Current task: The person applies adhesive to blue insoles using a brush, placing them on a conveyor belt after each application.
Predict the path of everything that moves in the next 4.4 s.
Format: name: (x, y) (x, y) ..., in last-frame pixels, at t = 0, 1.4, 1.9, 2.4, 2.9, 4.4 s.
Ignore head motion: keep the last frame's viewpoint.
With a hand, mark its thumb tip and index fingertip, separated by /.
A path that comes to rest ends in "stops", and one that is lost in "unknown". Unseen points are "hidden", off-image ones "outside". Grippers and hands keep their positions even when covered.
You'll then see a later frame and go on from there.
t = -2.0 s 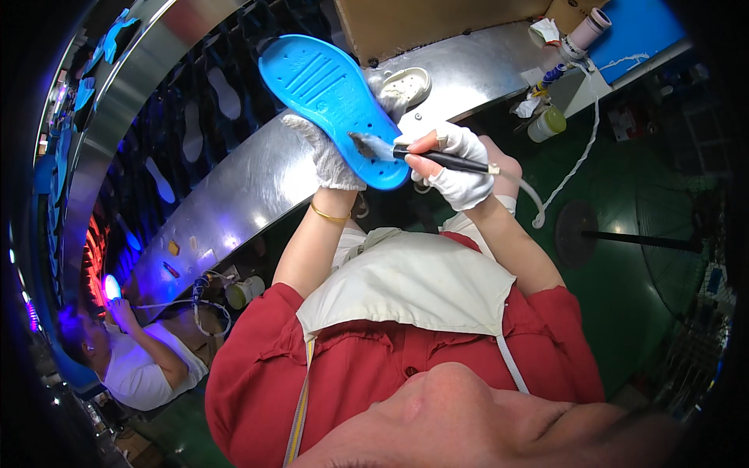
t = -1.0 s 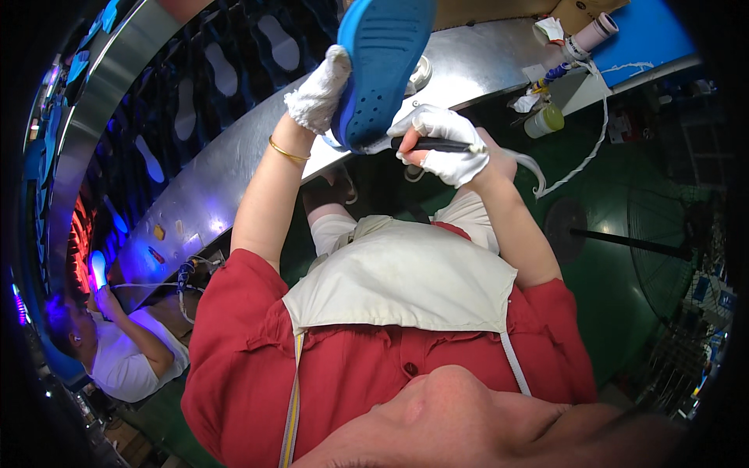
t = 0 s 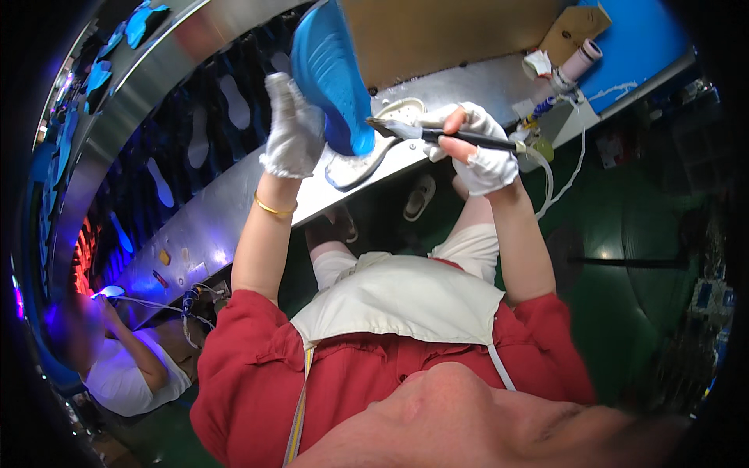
black-handled glue brush with hose: (445, 136) (390, 195) (391, 189) (393, 175) (380, 201) (413, 165)
blue insole: (334, 80) (364, 172) (347, 167) (338, 136) (328, 124) (387, 153)
left hand: (270, 75)/(329, 59) (323, 154)/(368, 141) (303, 150)/(350, 135) (292, 157)/(347, 129) (283, 146)/(332, 120) (368, 124)/(394, 128)
right hand: (441, 145)/(449, 136) (381, 198)/(384, 189) (381, 194)/(383, 187) (387, 178)/(387, 170) (372, 206)/(371, 199) (412, 182)/(406, 175)

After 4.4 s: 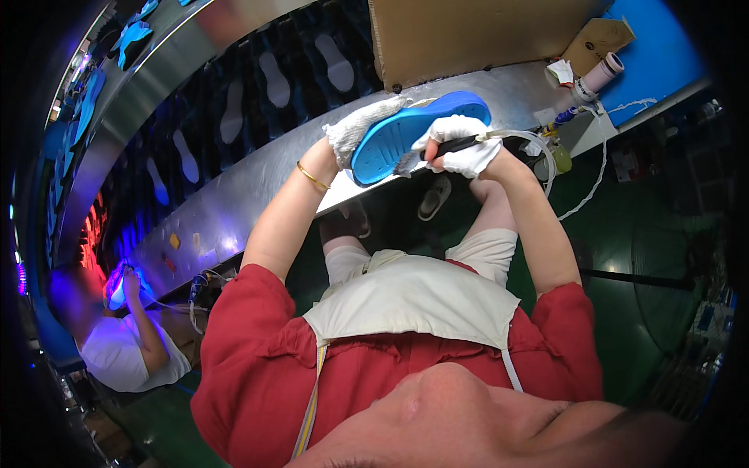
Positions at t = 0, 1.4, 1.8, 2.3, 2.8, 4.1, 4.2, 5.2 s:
black-handled glue brush with hose: (442, 149) (422, 154) (445, 117) (459, 97) (529, 119) (523, 142) (523, 143) (500, 164)
blue insole: (415, 135) (380, 134) (380, 132) (383, 143) outside outside stops
blue insole: outside outside outside outside outside outside outside (206, 204)
left hand: (400, 104)/(424, 112) (339, 132)/(379, 128) (341, 129)/(387, 126) (336, 137)/(390, 131) outside outside outside (114, 168)/(124, 200)
right hand: (440, 165)/(435, 157) (410, 162)/(412, 155) (446, 130)/(443, 127) (448, 98)/(454, 89) (532, 125)/(543, 118) (514, 145)/(524, 139) (513, 145)/(522, 139) (488, 168)/(500, 158)

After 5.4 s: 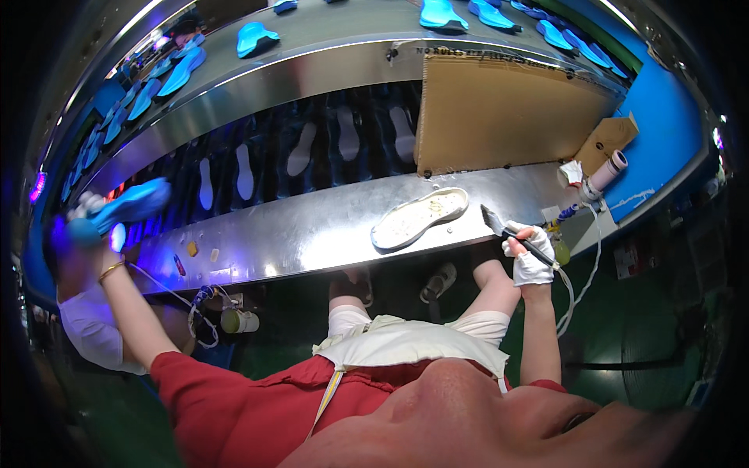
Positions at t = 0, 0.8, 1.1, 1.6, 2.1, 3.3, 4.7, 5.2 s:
black-handled glue brush with hose: (518, 239) (489, 250) (446, 251) (447, 242) (411, 282) (436, 254) (439, 245) (461, 234)
blue insole: (123, 208) (390, 280) (387, 276) (408, 263) (394, 265) (376, 196) (410, 207) (391, 184)
left hand: (79, 201)/(85, 210) (368, 227)/(417, 236) (350, 223)/(410, 229) (369, 222)/(411, 215) (359, 216)/(409, 221) (342, 198)/(404, 179) (416, 179)/(423, 194) (365, 161)/(400, 170)
right hand: (510, 241)/(520, 235) (479, 251)/(490, 242) (440, 250)/(449, 243) (431, 241)/(440, 232) (405, 278)/(410, 271) (428, 256)/(427, 251) (431, 256)/(432, 252) (455, 245)/(458, 237)

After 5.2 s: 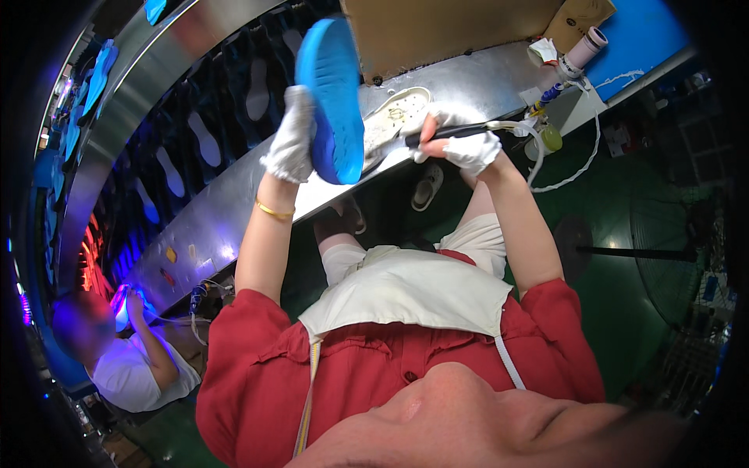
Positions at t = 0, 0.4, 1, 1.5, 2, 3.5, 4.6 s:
black-handled glue brush with hose: (428, 136) (427, 141) (395, 190) (387, 196) (396, 179) (387, 178) (386, 203)
blue insole: (331, 102) (358, 159) (362, 157) (339, 142) (347, 111) (373, 109) (346, 117)
left hand: (285, 89)/(334, 83) (329, 144)/(368, 127) (319, 135)/(362, 117) (292, 120)/(337, 105) (300, 132)/(353, 110) (325, 90)/(363, 102) (302, 120)/(355, 110)
right hand: (425, 151)/(425, 141) (414, 143)/(423, 133) (388, 193)/(386, 173) (382, 207)/(380, 193) (385, 190)/(388, 178) (385, 194)/(382, 184) (372, 208)/(371, 199)

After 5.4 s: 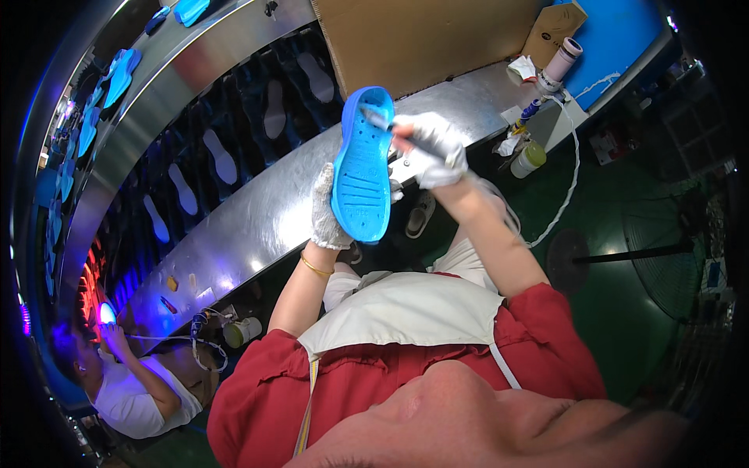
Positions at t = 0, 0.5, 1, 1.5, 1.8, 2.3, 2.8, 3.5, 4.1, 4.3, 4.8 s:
black-handled glue brush with hose: (410, 137) (410, 131) (461, 144) (443, 153) (443, 149) (447, 162) (392, 174) (383, 221) (402, 232) (387, 217) (380, 212)
blue insole: (363, 164) (352, 158) outside outside stops
blue insole: (193, 9) (193, 9) (193, 9) (178, 9) (70, 102) (331, 256) (360, 229) (348, 225) (359, 215) (334, 181) (283, 158)
left hand: (326, 164)/(376, 156) (314, 168)/(358, 156) outside (213, 11)/(206, 5) (110, 59)/(118, 41) (297, 176)/(331, 178) (297, 197)/(353, 167) (294, 191)/(343, 175) (325, 207)/(379, 202) (294, 185)/(360, 162) (246, 185)/(315, 125)
right hand: (395, 141)/(399, 133) (411, 140)/(406, 136) (448, 148)/(454, 144) (435, 162)/(444, 154) (432, 155)/(441, 146) (438, 167)/(445, 156) (374, 179)/(379, 169) (369, 229)/(368, 211) (395, 233)/(397, 227) (377, 225)/(381, 214) (377, 212)/(373, 213)

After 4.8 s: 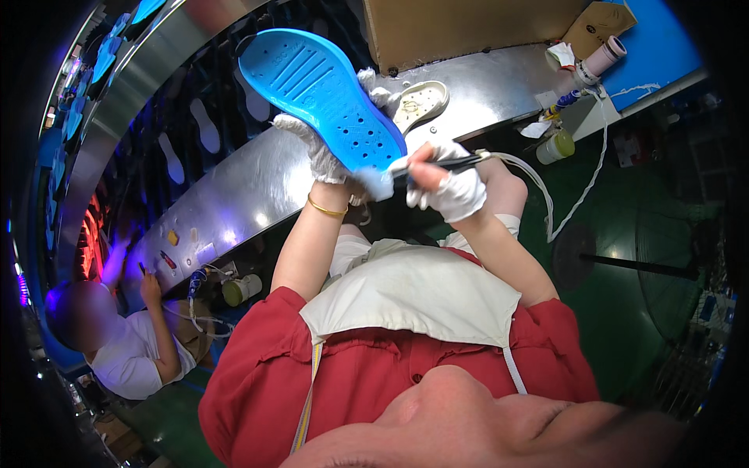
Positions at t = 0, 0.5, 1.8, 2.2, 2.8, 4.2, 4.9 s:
black-handled glue brush with hose: (415, 172) (430, 155) (448, 127) (443, 120) (412, 172) (395, 182) (406, 180)
blue insole: (324, 101) (343, 88) (346, 70) (375, 160) (375, 156) (320, 113) (343, 110)
left hand: (272, 128)/(356, 72) (294, 113)/(378, 72) (294, 58)/(349, 53) (360, 134)/(393, 123) (336, 125)/(384, 111) (282, 135)/(350, 97) (292, 114)/(346, 95)
right hand: (412, 171)/(408, 172) (424, 165)/(426, 158) (443, 140)/(448, 130) (425, 122)/(435, 115) (398, 176)/(401, 159) (387, 183)/(387, 175) (398, 187)/(399, 181)

